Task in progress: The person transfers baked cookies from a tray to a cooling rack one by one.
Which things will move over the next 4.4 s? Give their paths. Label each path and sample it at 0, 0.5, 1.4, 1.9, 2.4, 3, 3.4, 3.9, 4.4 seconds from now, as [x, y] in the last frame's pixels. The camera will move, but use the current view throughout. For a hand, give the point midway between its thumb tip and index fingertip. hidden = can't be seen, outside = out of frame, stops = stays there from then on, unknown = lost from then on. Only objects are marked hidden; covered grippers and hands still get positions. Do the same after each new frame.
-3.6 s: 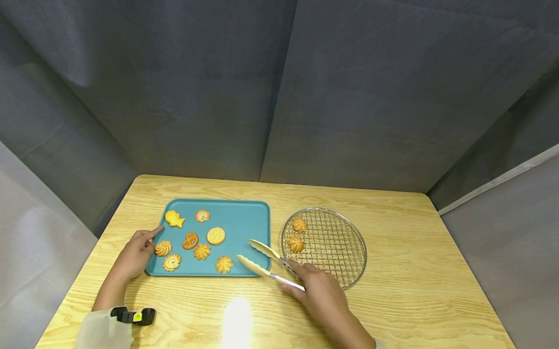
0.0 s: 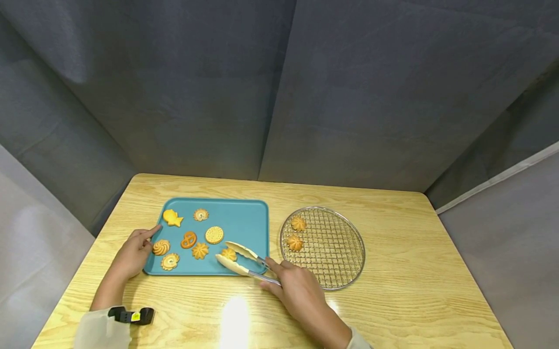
metal tongs with cream tips: [254, 267] [260, 267] [277, 269] [289, 271] [307, 273] [322, 274] [331, 276] [334, 278] [330, 275]
golden flower-shaped cookie: [228, 256] [234, 256] [249, 255] [261, 255] [278, 255] [295, 252] [303, 254] [307, 257] [304, 259]
right hand: [272, 267] [279, 269] [292, 272] [305, 274] [320, 277] [337, 277] [344, 279] [346, 282] [343, 278]

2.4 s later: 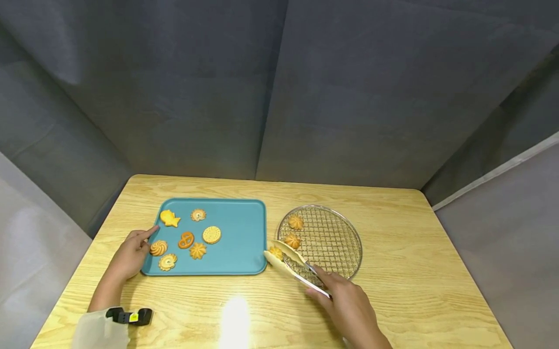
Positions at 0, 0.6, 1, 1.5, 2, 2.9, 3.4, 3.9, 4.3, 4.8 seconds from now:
metal tongs with cream tips: [304, 271] [320, 272] [328, 274] [331, 276] [327, 273] [308, 269] [296, 265] [288, 264] [280, 262] [269, 262]
golden flower-shaped cookie: [275, 254] [292, 250] [300, 253] [304, 255] stops
right hand: [318, 275] [334, 275] [341, 277] [343, 279] [340, 275] [322, 271] [311, 267] [302, 267] [294, 265] [285, 262]

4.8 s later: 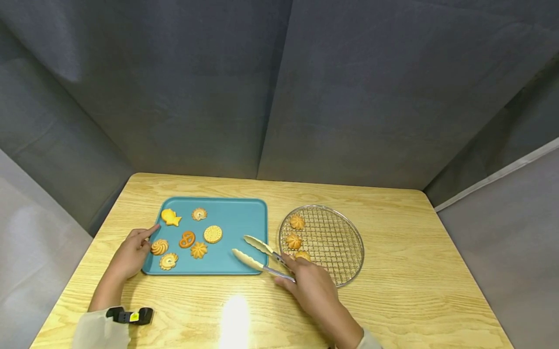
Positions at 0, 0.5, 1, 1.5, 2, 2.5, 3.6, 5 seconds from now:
metal tongs with cream tips: [271, 262] [264, 260] [256, 256] [247, 251] [243, 249] [242, 248] [248, 251] [268, 256]
round pale yellow cookie: [212, 234] [212, 234] [212, 234] [212, 234] [212, 234] [213, 233] [219, 236] [238, 238]
right hand: [287, 263] [279, 260] [270, 255] [262, 251] [258, 248] [257, 247] [263, 251] [283, 257]

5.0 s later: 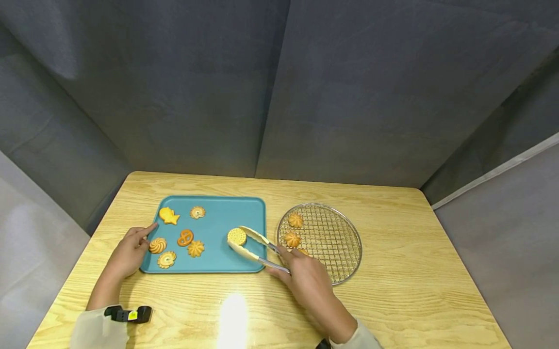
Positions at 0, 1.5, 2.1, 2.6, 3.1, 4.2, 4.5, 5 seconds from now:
metal tongs with cream tips: [266, 254] [298, 249] [313, 247] [324, 245] [334, 241] [339, 241] [337, 240] [331, 240]
round pale yellow cookie: [237, 237] [271, 228] [284, 224] [297, 221] [309, 217] [314, 218] stops
right hand: [282, 255] [312, 253] [325, 251] [335, 248] [345, 244] [350, 244] [348, 243] [341, 243]

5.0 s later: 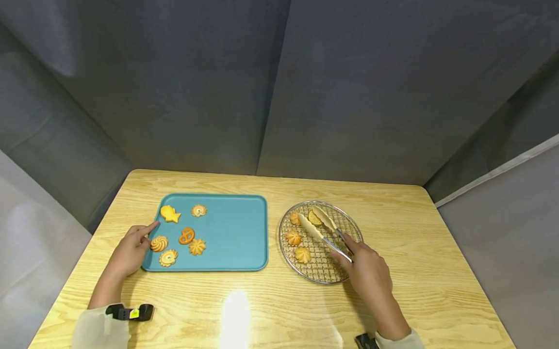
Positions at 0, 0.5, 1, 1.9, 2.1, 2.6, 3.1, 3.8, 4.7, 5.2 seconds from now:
metal tongs with cream tips: [333, 238] [323, 239] [314, 240] [292, 243] [286, 246] [272, 253] [256, 258] [239, 260] [225, 256] [225, 255]
right hand: [343, 241] [336, 241] [327, 241] [305, 247] [300, 249] [286, 254] [272, 258] [257, 259] [243, 256] [241, 255]

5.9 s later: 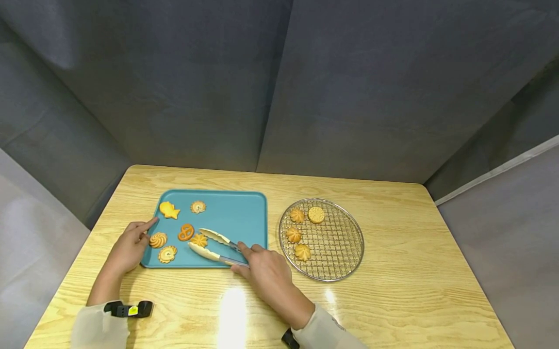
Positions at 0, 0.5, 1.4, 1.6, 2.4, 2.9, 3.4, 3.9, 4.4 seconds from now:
metal tongs with cream tips: [227, 251] [229, 249] [245, 249] [250, 249] [267, 251] [280, 250] [293, 251] [312, 250] [328, 253]
golden flower-shaped cookie: [199, 240] [201, 237] [216, 234] [220, 233] [236, 234] [250, 232] [264, 231] [282, 228] [298, 228]
right hand: [244, 253] [247, 251] [262, 250] [267, 250] [282, 253] [295, 254] [308, 254] [325, 255] [341, 257]

